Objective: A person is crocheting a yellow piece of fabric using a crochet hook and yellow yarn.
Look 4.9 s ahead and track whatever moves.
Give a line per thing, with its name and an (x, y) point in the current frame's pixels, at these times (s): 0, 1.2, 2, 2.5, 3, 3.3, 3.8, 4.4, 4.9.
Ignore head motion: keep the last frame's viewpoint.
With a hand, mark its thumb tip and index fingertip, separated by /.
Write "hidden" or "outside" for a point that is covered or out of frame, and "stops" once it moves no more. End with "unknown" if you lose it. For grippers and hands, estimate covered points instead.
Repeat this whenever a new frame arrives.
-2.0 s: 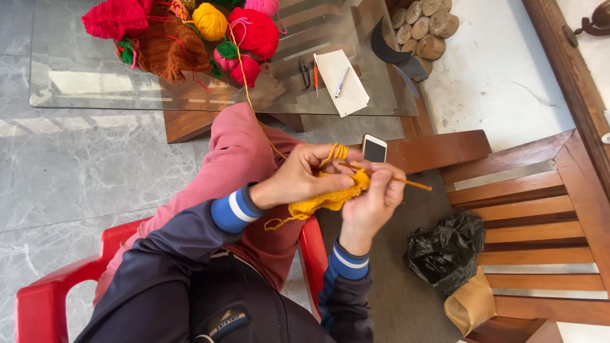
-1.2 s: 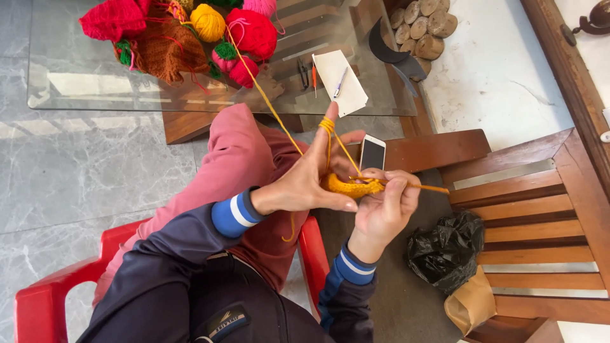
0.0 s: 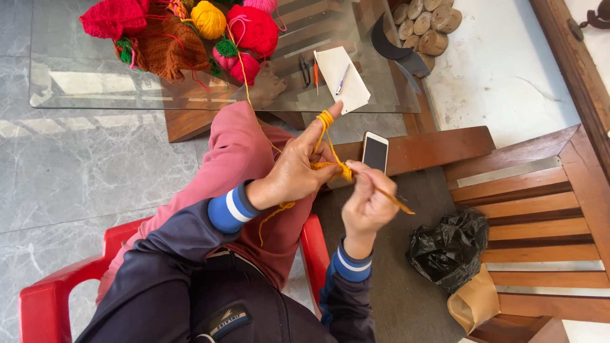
yellow crocheted fabric: (329, 173) (326, 190) (316, 193) (322, 197) (319, 199) (327, 191) stops
golden crochet hook: (379, 190) (374, 191) (388, 210) (384, 187) (357, 189) (379, 189) (388, 190) (385, 181) (394, 182)
left hand: (340, 168)/(340, 105) (355, 177)/(342, 103) (346, 183)/(340, 104) (351, 183)/(344, 110) (352, 179)/(338, 107) (349, 177)/(332, 100) (350, 179)/(334, 101) (351, 176)/(326, 99) (347, 182)/(332, 100)
right hand: (365, 173)/(363, 169) (365, 177)/(362, 173) (382, 204)/(376, 195) (381, 181)/(371, 177) (346, 179)/(354, 171) (374, 185)/(364, 172) (385, 187)/(374, 176) (385, 177)/(372, 171) (402, 183)/(388, 175)

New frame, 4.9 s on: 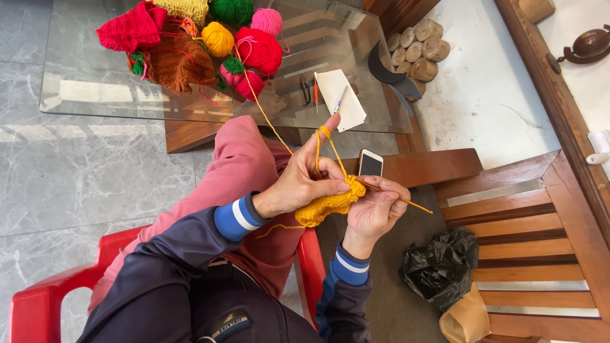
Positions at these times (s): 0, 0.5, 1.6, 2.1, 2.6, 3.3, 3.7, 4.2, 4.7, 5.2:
yellow crocheted fabric: (329, 204) (319, 208) (324, 197) (321, 196) (318, 205) (322, 199) (313, 210) (308, 218) (327, 198) (335, 193)
golden crochet hook: (391, 195) (396, 208) (367, 196) (370, 197) (355, 197) (382, 199) (390, 211) (391, 220) (389, 196) (382, 196)
left hand: (348, 192)/(335, 116) (343, 195)/(348, 128) (345, 182)/(332, 117) (341, 176)/(332, 119) (342, 179)/(339, 129) (342, 178)/(339, 128) (338, 186)/(350, 141) (335, 190)/(355, 150) (349, 188)/(350, 144) (353, 183)/(358, 151)
right hand: (398, 196)/(385, 189) (397, 205)/(385, 198) (360, 191)/(354, 180) (368, 194)/(359, 180) (344, 182)/(352, 174) (385, 198)/(373, 187) (394, 210)/(381, 199) (393, 217)/(379, 206) (391, 196)/(377, 190) (390, 192)/(380, 183)

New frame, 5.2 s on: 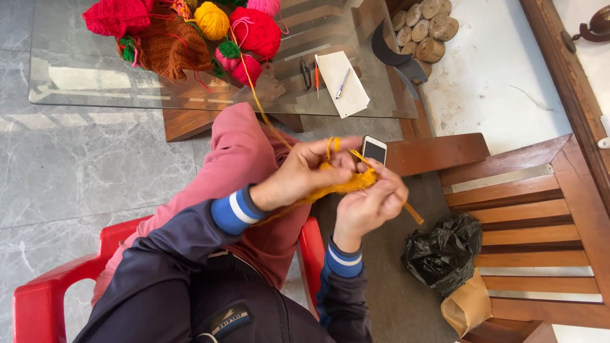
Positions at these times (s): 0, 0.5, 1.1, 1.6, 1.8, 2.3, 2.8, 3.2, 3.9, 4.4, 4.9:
yellow crocheted fabric: (336, 185) (337, 188) (322, 195) (323, 184) (322, 179) (318, 187) (319, 176) (326, 190) (335, 195) (334, 192) (326, 194)
golden crochet hook: (386, 187) (392, 188) (401, 180) (392, 187) (383, 191) (362, 188) (390, 197) (375, 177) (392, 184) (368, 191) (377, 187)
left hand: (356, 175)/(362, 141) (358, 190)/(364, 130) (345, 175)/(358, 136) (342, 167)/(353, 137) (345, 167)/(352, 157) (345, 165)/(344, 127) (339, 161)/(345, 137) (348, 172)/(347, 141) (334, 163)/(358, 120) (352, 180)/(329, 111) (354, 184)/(336, 108)
right hand: (395, 183)/(384, 174) (403, 190)/(391, 184) (407, 177)/(391, 176) (383, 176)/(372, 175) (374, 176)/(366, 176) (357, 188)/(360, 177) (392, 193)/(381, 187) (376, 170)/(365, 173) (400, 182)/(383, 184) (359, 176)/(358, 171) (379, 188)/(364, 178)

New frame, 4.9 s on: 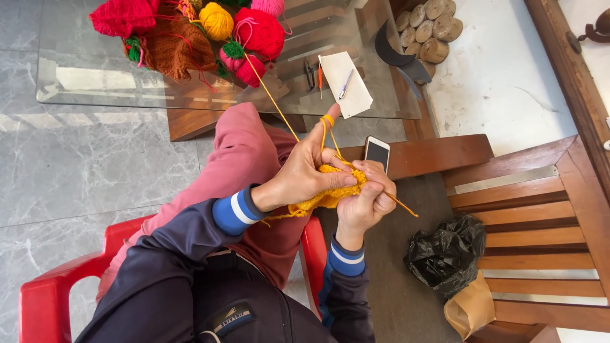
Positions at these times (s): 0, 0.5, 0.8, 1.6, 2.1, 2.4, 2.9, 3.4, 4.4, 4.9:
yellow crocheted fabric: (327, 194) (324, 200) (323, 200) (317, 193) (322, 192) (322, 191) (322, 191) (322, 198) (326, 195) (316, 206)
golden crochet hook: (378, 187) (399, 206) (398, 207) (366, 186) (374, 193) (381, 193) (381, 205) (391, 209) (400, 192) (399, 204)
left hand: (355, 184)/(337, 108) (352, 184)/(353, 118) (349, 183)/(356, 122) (350, 168)/(338, 110) (346, 170)/(341, 114) (343, 168)/(341, 118) (343, 168)/(344, 127) (344, 174)/(354, 137) (353, 182)/(358, 138) (344, 191)/(365, 149)
right hand: (380, 188)/(365, 178) (399, 203)/(384, 193) (398, 204)/(384, 195) (349, 169)/(355, 165) (362, 186)/(360, 174) (375, 186)/(368, 175) (377, 202)/(373, 190) (388, 207)/(381, 198) (402, 192)/(392, 188) (400, 204)/(389, 195)

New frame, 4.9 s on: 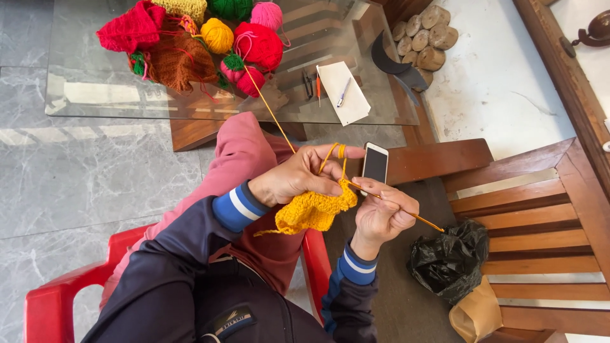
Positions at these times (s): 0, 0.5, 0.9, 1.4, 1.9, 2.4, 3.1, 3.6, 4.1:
yellow crocheted fabric: (315, 210) (301, 217) (325, 206) (322, 213) (331, 207) (338, 190) (332, 191) (330, 197) (334, 172)
golden crochet hook: (396, 207) (388, 215) (393, 213) (397, 204) (394, 203) (381, 179) (393, 182) (401, 187) (373, 201)
left hand: (342, 194)/(361, 153) (326, 204)/(364, 170) (349, 200)/(360, 144) (345, 200)/(361, 150) (352, 196)/(361, 146) (352, 183)/(354, 140) (350, 173)/(349, 140) (348, 181)/(353, 151) (350, 165)/(349, 147)
right hand: (396, 207)/(386, 198) (388, 219)/(377, 209) (390, 213)/(381, 204) (399, 205)/(387, 196) (393, 205)/(382, 197) (391, 177)/(382, 176) (405, 186)/(390, 181) (404, 187)/(397, 183) (367, 197)/(364, 179)

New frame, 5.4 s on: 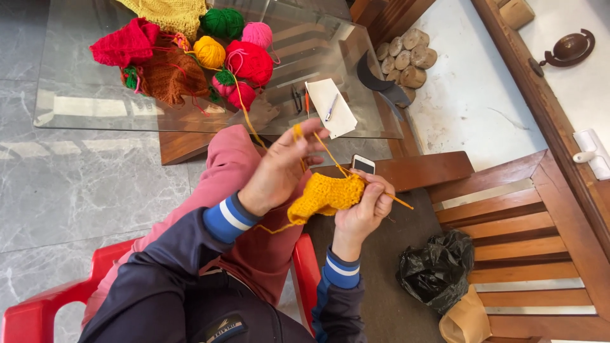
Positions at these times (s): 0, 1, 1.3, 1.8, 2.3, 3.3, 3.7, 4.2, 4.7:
yellow crocheted fabric: (326, 194) (332, 186) (325, 190) (333, 188) (328, 190) (336, 192) (329, 208) (324, 205) (318, 208)
golden crochet hook: (377, 189) (377, 191) (376, 188) (366, 197) (367, 209) (374, 195) (378, 188) (369, 195) (372, 190)
left hand: (306, 142)/(316, 120) (324, 153)/(324, 146) (325, 161)/(338, 156) (341, 188)/(335, 140) (338, 181)/(330, 134) (335, 181)/(319, 123) (327, 172)/(323, 176) (344, 195)/(333, 136) (333, 186)/(337, 143)
right hand: (383, 188)/(371, 183) (385, 192)/(374, 189) (380, 188)/(371, 184) (364, 192)/(355, 183) (364, 205)/(356, 192) (381, 194)/(370, 190) (387, 189)/(374, 188) (374, 195)/(360, 187) (383, 190)/(369, 188)

